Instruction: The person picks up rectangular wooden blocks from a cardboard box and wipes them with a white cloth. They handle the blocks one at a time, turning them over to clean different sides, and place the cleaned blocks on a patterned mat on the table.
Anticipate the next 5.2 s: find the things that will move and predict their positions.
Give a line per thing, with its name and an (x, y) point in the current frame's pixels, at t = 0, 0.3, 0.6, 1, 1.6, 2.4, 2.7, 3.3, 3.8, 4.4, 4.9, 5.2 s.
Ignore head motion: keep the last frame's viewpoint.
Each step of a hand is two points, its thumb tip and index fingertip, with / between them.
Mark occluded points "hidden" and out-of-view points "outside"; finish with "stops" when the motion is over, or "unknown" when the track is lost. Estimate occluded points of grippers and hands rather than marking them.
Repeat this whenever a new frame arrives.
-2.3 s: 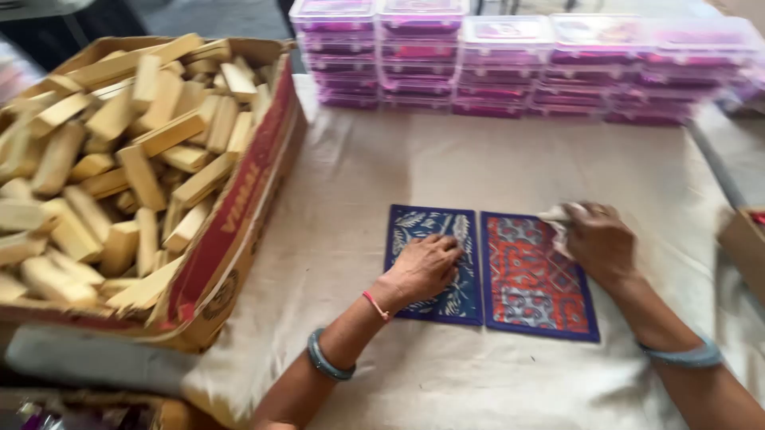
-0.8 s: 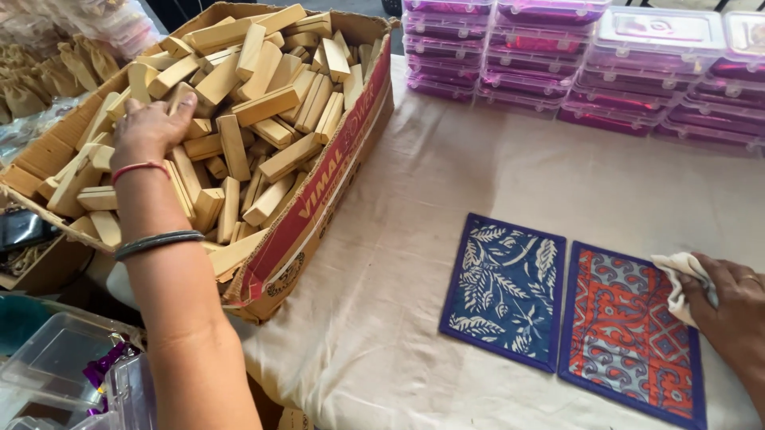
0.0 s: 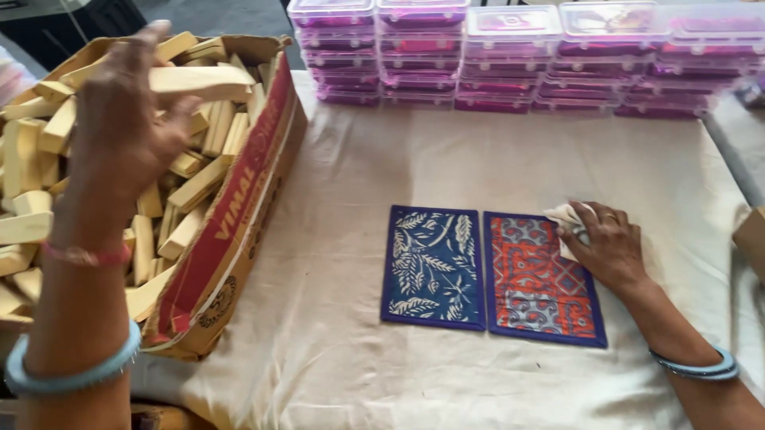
rectangular wooden block: (191, 84) (482, 212) (514, 231) (510, 229) (498, 231) (501, 233) (494, 233) (492, 225) (496, 230) (499, 226) (486, 224) (495, 218)
white wiping cloth: (567, 226) (570, 224) (579, 215) (544, 235) (520, 231) (521, 228) (494, 237) (500, 234) (513, 230) (527, 223) (496, 234) (520, 224)
left hand: (192, 97)/(158, 30) (462, 229)/(475, 182) (499, 252)/(494, 204) (492, 254)/(483, 229) (489, 255)/(478, 233) (490, 256)/(480, 231) (489, 256)/(479, 228) (492, 240)/(488, 204) (494, 245)/(486, 232) (494, 243)/(484, 232) (491, 232)/(482, 210) (490, 240)/(487, 208)
right hand: (561, 233)/(575, 204) (578, 226)/(577, 202) (592, 212)/(593, 189) (548, 231)/(543, 214) (522, 224)/(523, 212) (529, 224)/(532, 213) (496, 236)/(502, 222) (506, 233)/(505, 213) (523, 225)/(524, 207) (538, 218)/(539, 200) (506, 233)/(502, 210) (530, 220)/(528, 201)

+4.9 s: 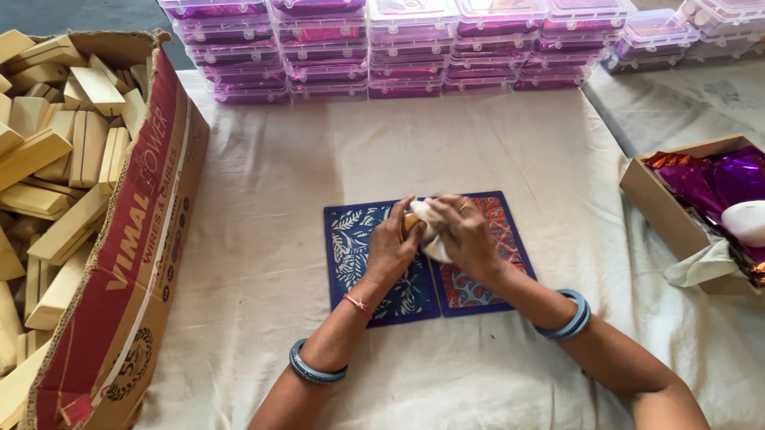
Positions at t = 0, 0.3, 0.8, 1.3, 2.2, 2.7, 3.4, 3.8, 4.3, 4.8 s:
rectangular wooden block: (418, 219) (426, 211) (428, 210) (437, 210) (447, 219) (432, 219) (421, 222) (424, 211) stops
white wiping cloth: (429, 226) (450, 211) (426, 224) (416, 236) (425, 231) (472, 205) (431, 228) (461, 206) (414, 228) (429, 221)
left hand: (424, 224)/(411, 202) (424, 232)/(415, 200) (423, 236)/(416, 202) (419, 241)/(420, 201) (432, 244)/(411, 184) (410, 212)/(416, 208) (427, 238)/(408, 183) (422, 220)/(414, 202) (422, 233)/(422, 204) (426, 226)/(426, 210)
right hand: (438, 222)/(430, 200) (458, 205)/(453, 186) (436, 221)/(430, 202) (423, 239)/(412, 216) (431, 242)/(420, 226) (475, 192)/(468, 176) (436, 221)/(424, 204) (466, 195)/(459, 174) (429, 235)/(409, 219) (437, 232)/(423, 205)

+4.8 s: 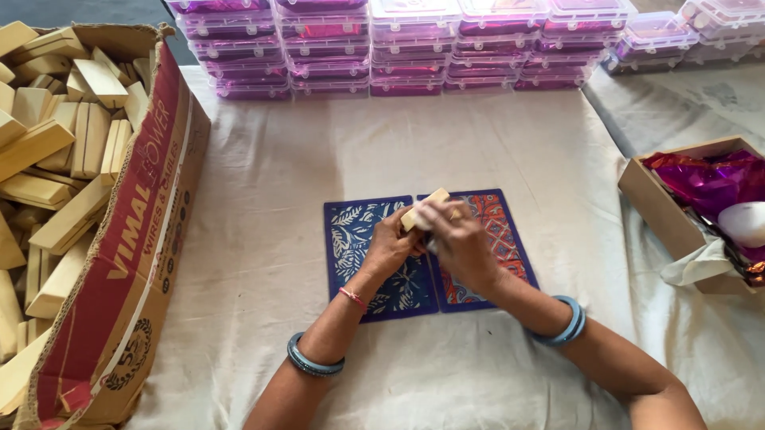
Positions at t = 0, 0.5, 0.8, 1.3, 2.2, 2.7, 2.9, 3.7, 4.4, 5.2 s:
rectangular wooden block: (424, 209) (423, 208) (418, 216) (421, 212) (451, 217) (445, 223) (421, 230) (433, 221) (432, 238) (447, 209)
white wiping cloth: (427, 221) (459, 210) (429, 213) (442, 219) (487, 217) (485, 193) (430, 223) (455, 216) (435, 236) (460, 224)
left hand: (423, 226)/(423, 210) (421, 216)/(416, 213) (403, 204)/(420, 221) (409, 209)/(419, 207) (437, 240)/(442, 205) (433, 239)/(430, 197) (431, 240)/(422, 190) (444, 228)/(439, 207) (448, 251)/(447, 235) (441, 224)/(420, 198)
right hand: (434, 232)/(421, 205) (469, 202)/(459, 180) (435, 221)/(428, 195) (449, 210)/(439, 190) (474, 177)/(465, 190) (491, 165)/(489, 152) (428, 229)/(423, 195) (449, 205)/(455, 194) (426, 232)/(427, 215) (453, 221)/(457, 207)

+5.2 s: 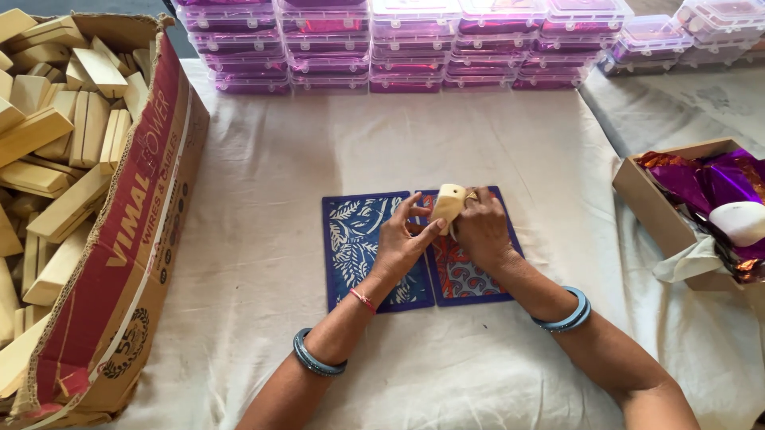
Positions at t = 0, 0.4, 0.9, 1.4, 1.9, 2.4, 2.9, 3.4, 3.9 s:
rectangular wooden block: (448, 207) (432, 208) (401, 205) (409, 209) (413, 218) (392, 213) (425, 241) (406, 219) (428, 252)
white wiping cloth: (460, 222) (449, 232) (446, 222) (407, 246) (410, 235) (439, 229) (436, 212) (407, 254) (446, 217)
left hand: (443, 221)/(422, 195) (441, 221)/(422, 191) (398, 197)/(384, 189) (387, 193)/(402, 178) (384, 195)/(424, 192) (378, 189)/(400, 193) (405, 201)/(438, 218) (382, 193)/(409, 208) (434, 219)/(446, 228)
right hand: (454, 219)/(458, 205) (449, 221)/(447, 203) (439, 249)/(431, 194) (415, 256)/(403, 229) (428, 251)/(415, 216) (446, 229)/(440, 203) (444, 223)/(436, 193) (414, 265)/(396, 243) (436, 220)/(434, 198)

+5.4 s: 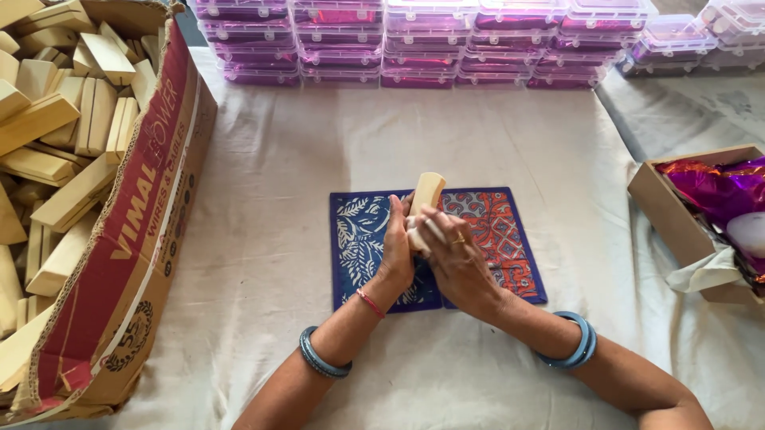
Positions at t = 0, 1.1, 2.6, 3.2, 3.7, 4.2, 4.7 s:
rectangular wooden block: (424, 207) (431, 219) (422, 217) (411, 209) (418, 212) (431, 221) (419, 221)
white wiping cloth: (418, 233) (439, 227) (418, 250) (424, 244) (418, 246) (481, 197) (484, 211)
left hand: (392, 197)/(426, 191) (401, 198)/(433, 193) (389, 192)/(432, 195) (409, 196)/(422, 197) (403, 198)/(422, 192) (439, 211)/(439, 199) (414, 200)/(425, 208)
right hand: (429, 251)/(416, 220) (440, 242)/(423, 218) (423, 265)/(406, 246) (421, 261)/(405, 242) (418, 260)/(412, 226) (484, 183)/(484, 157) (503, 235)/(482, 210)

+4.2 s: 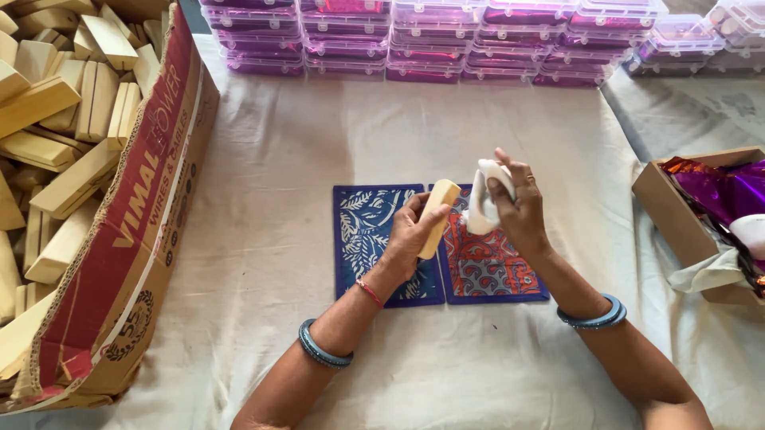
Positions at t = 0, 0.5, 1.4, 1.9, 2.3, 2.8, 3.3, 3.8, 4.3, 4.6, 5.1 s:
rectangular wooden block: (438, 217) (425, 217) (427, 221) (441, 246) (456, 251) (427, 218) (466, 240) (452, 247) (429, 213) (435, 209) (468, 224)
white wiping cloth: (488, 195) (490, 210) (491, 195) (455, 223) (484, 210) (426, 263) (492, 204) (472, 221) (437, 249) (457, 246) (509, 199)
left hand: (446, 207)/(445, 195) (421, 196)/(432, 204) (409, 190)/(436, 190) (422, 200)/(460, 199) (471, 231)/(484, 229) (412, 194)/(429, 183) (474, 225)/(481, 220) (452, 216)/(462, 225) (417, 196)/(417, 172) (442, 216)/(424, 173) (452, 220)/(464, 227)
right hand: (492, 181)/(493, 155) (508, 233)/(488, 208) (475, 202)/(482, 182) (451, 228)/(448, 211) (478, 198)/(478, 198) (426, 271)/(415, 248) (485, 198)/(493, 192) (469, 217)/(469, 202) (429, 260)/(436, 219) (442, 247)/(446, 210) (494, 190)/(493, 188)

